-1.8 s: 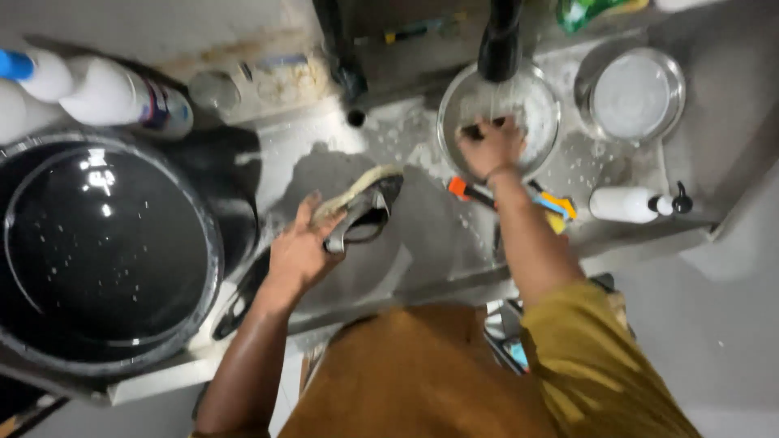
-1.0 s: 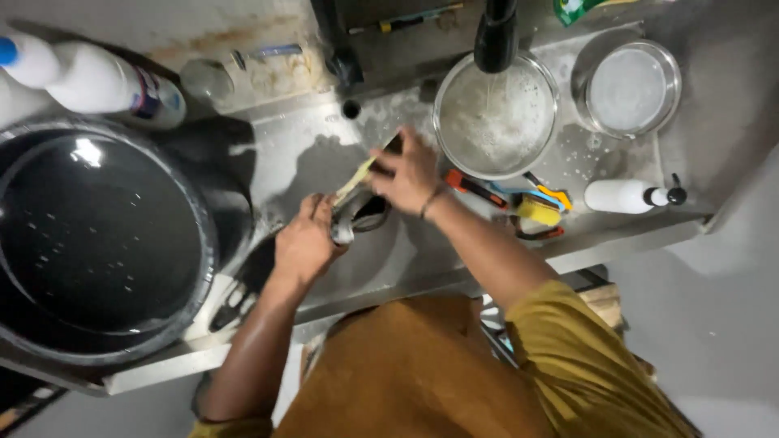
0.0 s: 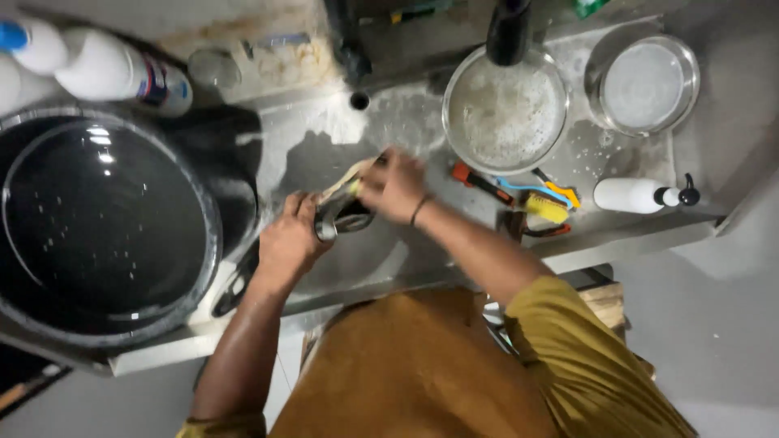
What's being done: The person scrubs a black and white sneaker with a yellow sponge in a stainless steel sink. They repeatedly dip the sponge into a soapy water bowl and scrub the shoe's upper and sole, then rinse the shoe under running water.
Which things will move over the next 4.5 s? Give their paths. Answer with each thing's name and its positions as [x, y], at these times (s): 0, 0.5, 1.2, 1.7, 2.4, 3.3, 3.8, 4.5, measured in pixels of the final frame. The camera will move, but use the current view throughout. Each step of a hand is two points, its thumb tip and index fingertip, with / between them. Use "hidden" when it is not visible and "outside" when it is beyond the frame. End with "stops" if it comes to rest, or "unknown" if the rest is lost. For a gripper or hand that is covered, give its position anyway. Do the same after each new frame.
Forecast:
black checkered slip-on sneaker: [346, 204] [356, 202] [355, 190] [362, 193] [353, 196] [347, 190] [349, 192] [360, 205]
yellow and black scrubbing sponge: [369, 176] [397, 150] [390, 161] [441, 129] [380, 173] [370, 183] [481, 115] [503, 120]
left hand: [331, 239]/[318, 198] [338, 242]/[326, 193] [339, 217]/[341, 172] [329, 224]/[331, 170] [339, 225]/[330, 185] [328, 183]/[324, 185] [324, 194]/[299, 198] [341, 252]/[341, 222]
right hand: [361, 191]/[379, 167] [382, 173]/[386, 153] [379, 175]/[387, 150] [424, 145]/[432, 126] [369, 189]/[370, 170] [360, 201]/[365, 178] [461, 123]/[479, 100] [481, 123]/[500, 107]

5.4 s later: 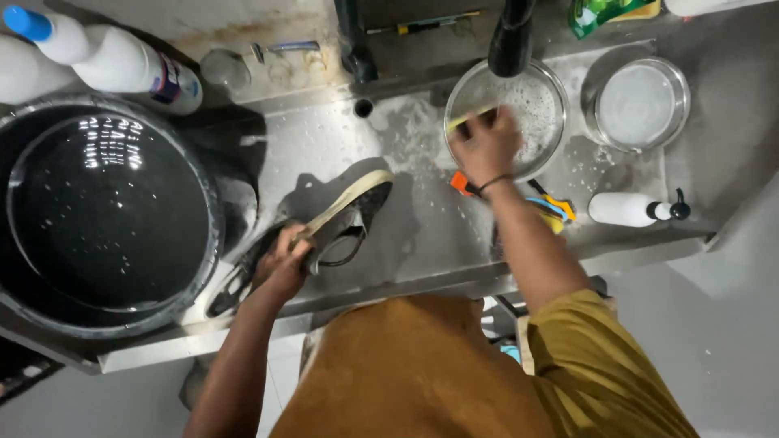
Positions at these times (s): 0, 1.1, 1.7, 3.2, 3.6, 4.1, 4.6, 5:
black checkered slip-on sneaker: [344, 220] [347, 219] [353, 211] [336, 210] [322, 219] [330, 209] [337, 209] [342, 208]
yellow and black scrubbing sponge: [472, 120] [366, 167] [510, 108] [401, 152] [358, 179] [492, 107] [381, 157] [391, 159]
left hand: [310, 254]/[312, 235] [332, 265]/[321, 235] [331, 264]/[322, 230] [321, 239]/[313, 245] [313, 227]/[303, 245] [306, 228]/[303, 249] [318, 237]/[316, 243] [315, 241]/[312, 240]
right hand: [451, 137]/[468, 122] [369, 180]/[370, 159] [487, 112]/[505, 96] [380, 169]/[395, 151] [358, 196]/[358, 172] [468, 115]/[482, 104] [374, 175]/[377, 156] [367, 181]/[368, 172]

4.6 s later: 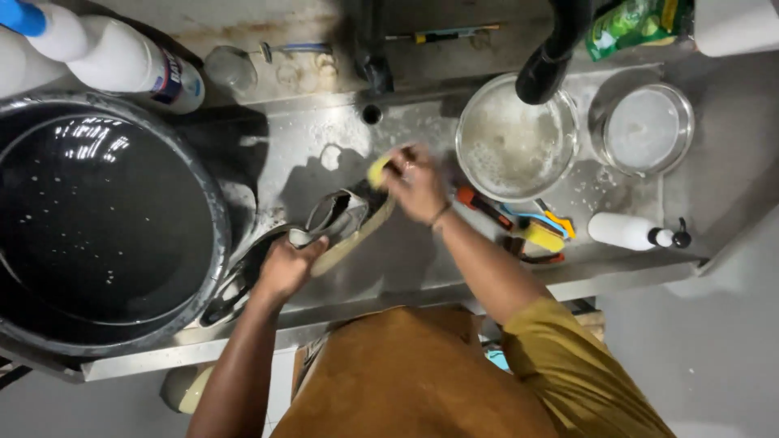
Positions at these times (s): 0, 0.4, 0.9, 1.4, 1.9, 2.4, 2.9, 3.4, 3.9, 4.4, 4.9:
yellow and black scrubbing sponge: [388, 167] [398, 169] [503, 147] [369, 211] [374, 196] [404, 181] [382, 189] [411, 150] [369, 209] [360, 235] [419, 156]
left hand: [324, 251]/[321, 255] [319, 252]/[315, 250] [317, 258]/[327, 235] [330, 263]/[338, 239] [331, 271]/[339, 244] [315, 260]/[311, 243] [323, 265]/[316, 245] [327, 266]/[315, 250] [328, 273]/[318, 245] [332, 277]/[320, 259] [362, 240]/[348, 242]
right hand: [381, 185]/[384, 165] [373, 190]/[374, 180] [482, 143]/[505, 129] [371, 211]/[378, 194] [370, 213]/[373, 194] [403, 193]/[411, 180] [377, 198]/[384, 181] [406, 159]/[416, 136] [372, 211]/[376, 191] [361, 243]/[361, 221] [412, 179]/[420, 159]

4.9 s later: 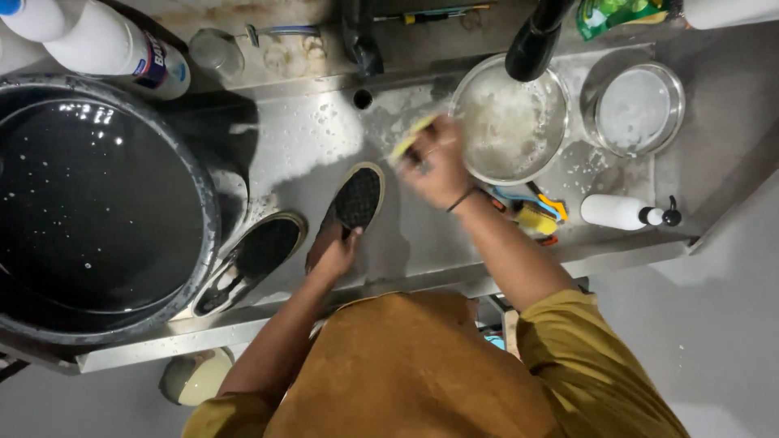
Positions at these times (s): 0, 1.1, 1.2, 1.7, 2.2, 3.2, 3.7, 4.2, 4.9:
black checkered slip-on sneaker: [352, 209] [352, 209] [349, 214] [364, 207] [370, 173] [369, 171] [369, 172] [370, 166] [384, 214]
yellow and black scrubbing sponge: [414, 141] [376, 223] [383, 196] [513, 120] [407, 235] [390, 196] [390, 176] [393, 170] [474, 140]
left hand: [358, 228]/[344, 230] [341, 220]/[342, 231] [340, 222]/[342, 235] [357, 216]/[355, 214] [359, 192]/[368, 199] [372, 186]/[372, 189] [375, 186]/[370, 189] [372, 186]/[374, 190] [379, 246]/[384, 190]
right hand: [407, 166]/[415, 145] [375, 229]/[374, 188] [385, 225]/[383, 179] [491, 131]/[519, 98] [404, 247]/[383, 205] [401, 212]/[380, 168] [401, 209]/[385, 168] [417, 240]/[387, 208] [464, 153]/[484, 116]

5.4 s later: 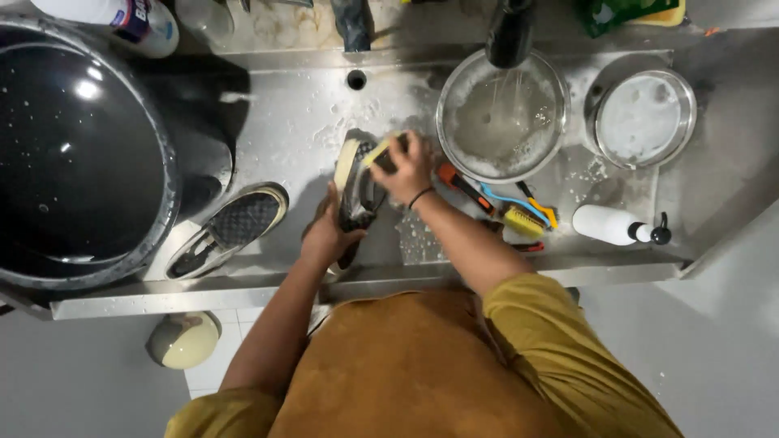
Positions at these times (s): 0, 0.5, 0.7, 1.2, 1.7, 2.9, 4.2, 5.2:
black checkered slip-on sneaker: [355, 195] [353, 189] [343, 193] [337, 205] [343, 167] [318, 178] [378, 162] [349, 130]
yellow and black scrubbing sponge: [385, 155] [403, 122] [487, 109] [378, 150] [401, 145] [339, 175] [403, 223] [403, 223]
left hand: [364, 232]/[329, 183] [365, 223]/[326, 178] [366, 183]/[339, 140] [365, 180]/[351, 143] [353, 187]/[321, 155] [321, 213]/[288, 170] [394, 155]/[381, 111] [347, 107]/[310, 98]
right hand: [361, 181]/[371, 154] [391, 147]/[398, 115] [462, 115]/[498, 89] [367, 162]/[386, 135] [386, 161]/[404, 138] [342, 165]/[351, 153] [508, 91]/[509, 84] [453, 102]/[440, 107]

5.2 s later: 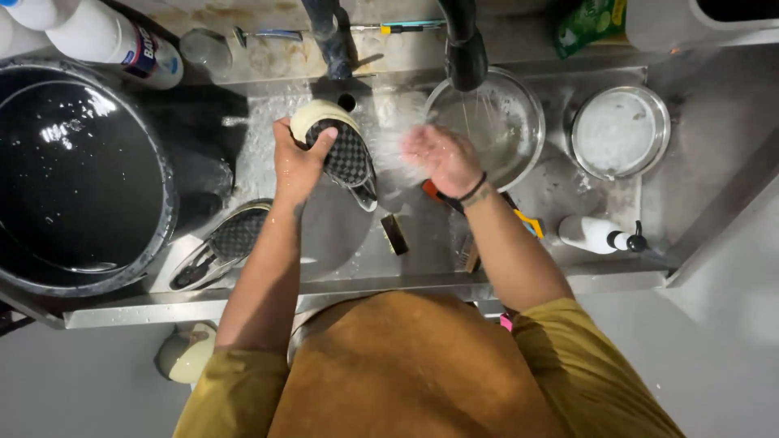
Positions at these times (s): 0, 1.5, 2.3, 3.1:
black checkered slip-on sneaker: [338, 151] [347, 187] [302, 203] [328, 192]
left hand: [336, 131]/[303, 123] [355, 226]/[310, 188] [281, 202]/[256, 151] [341, 178]/[300, 142]
right hand: [434, 123]/[422, 128] [377, 158]/[371, 170] [327, 165]/[305, 143] [373, 145]/[369, 144]

